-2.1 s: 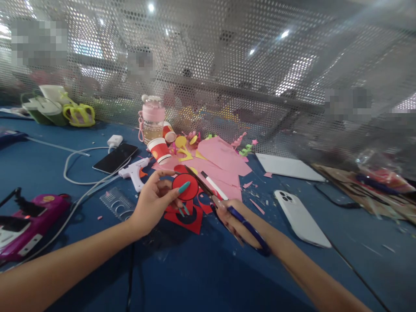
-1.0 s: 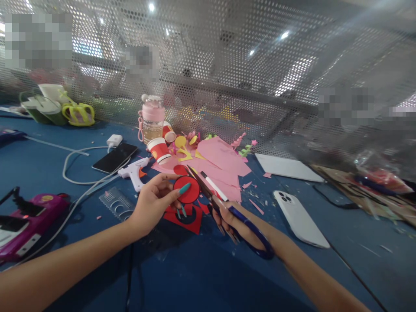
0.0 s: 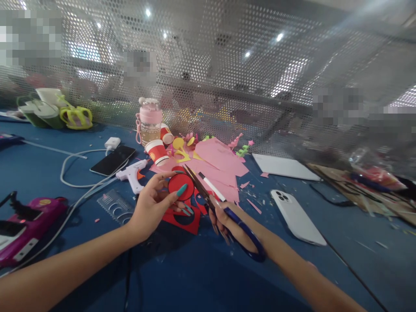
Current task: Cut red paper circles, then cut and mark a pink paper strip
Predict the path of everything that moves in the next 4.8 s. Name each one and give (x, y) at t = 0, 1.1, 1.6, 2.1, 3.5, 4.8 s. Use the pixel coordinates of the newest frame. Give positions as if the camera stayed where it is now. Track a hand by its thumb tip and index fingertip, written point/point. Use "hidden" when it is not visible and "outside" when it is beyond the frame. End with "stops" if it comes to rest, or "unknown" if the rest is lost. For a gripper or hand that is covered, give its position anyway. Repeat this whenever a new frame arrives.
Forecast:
left hand: (183, 192)/(176, 176) (185, 195)/(173, 182) (184, 194)/(174, 181) (182, 191)/(174, 177) (184, 190)/(170, 181) (183, 192)/(168, 185)
right hand: (212, 202)/(218, 227) (206, 201)/(215, 228) (202, 205)/(211, 231) (203, 206)/(215, 233) (211, 208)/(216, 232) (210, 204)/(216, 229)

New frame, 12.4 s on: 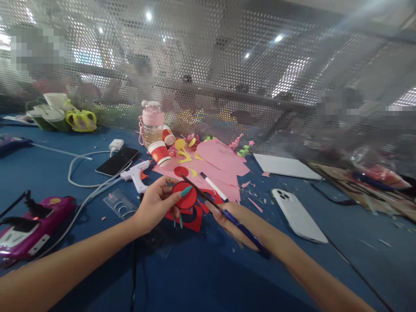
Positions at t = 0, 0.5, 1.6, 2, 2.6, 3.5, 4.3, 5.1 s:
blue-handled scissors: (225, 214) (211, 192) (239, 174) (233, 179) (220, 179) (224, 179) (219, 189) (225, 178)
red paper circle: (184, 195) (182, 190) (181, 193) (193, 193) stops
red paper sheet with round holes: (187, 218) (187, 218) (187, 218) (191, 219) (189, 214) (189, 219) (192, 223) (196, 224)
left hand: (189, 192)/(179, 187) (186, 195)/(179, 173) (172, 187)/(171, 174) (190, 223)/(187, 196) (187, 219)/(178, 184) (182, 207)/(186, 181) (191, 238)/(196, 202) (186, 217)/(195, 219)
right hand: (203, 205)/(225, 227) (207, 196)/(218, 201) (238, 180)/(242, 181) (228, 182)/(231, 184) (219, 187)/(220, 183) (216, 185)/(223, 187) (209, 194)/(214, 190) (216, 187)/(229, 186)

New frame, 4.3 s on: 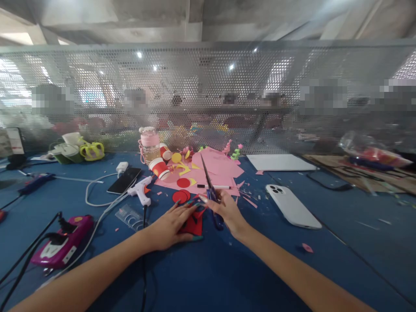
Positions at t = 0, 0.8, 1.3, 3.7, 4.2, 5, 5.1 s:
blue-handled scissors: (212, 192) (220, 183) (219, 185) (227, 180) (229, 180) (219, 179) (219, 181)
red paper sheet with round holes: (192, 224) (193, 225) (184, 221) hidden (181, 159) stops
pink paper strip: hidden hidden hidden hidden (185, 200) (204, 200) (205, 198)
left hand: (196, 240)/(197, 207) (188, 222)/(197, 223) (205, 246)/(201, 205) unknown
right hand: (202, 197)/(209, 194) (214, 192)/(226, 190) (213, 194)/(223, 190) (220, 187)/(229, 186) (216, 189)/(226, 185) (223, 183)/(215, 186) unknown

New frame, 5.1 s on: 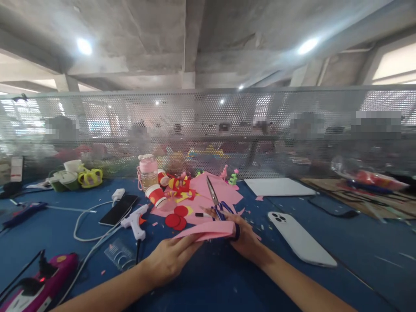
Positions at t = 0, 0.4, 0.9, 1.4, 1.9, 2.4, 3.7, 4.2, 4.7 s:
blue-handled scissors: (219, 209) (219, 220) (220, 229) (223, 233) (226, 227) (225, 227) (236, 214) (239, 221) (239, 221)
pink paper strip: (205, 230) (197, 223) (198, 218) (203, 213) (203, 212) (202, 213) (205, 230) (206, 233) (207, 229)
left hand: (182, 246)/(202, 240) (182, 245)/(205, 231) (192, 245)/(197, 223) (187, 223)/(182, 211) (188, 222)/(181, 212) (187, 222)/(182, 210) (192, 228)/(184, 218) (196, 234)/(188, 220) (194, 228)/(190, 225)

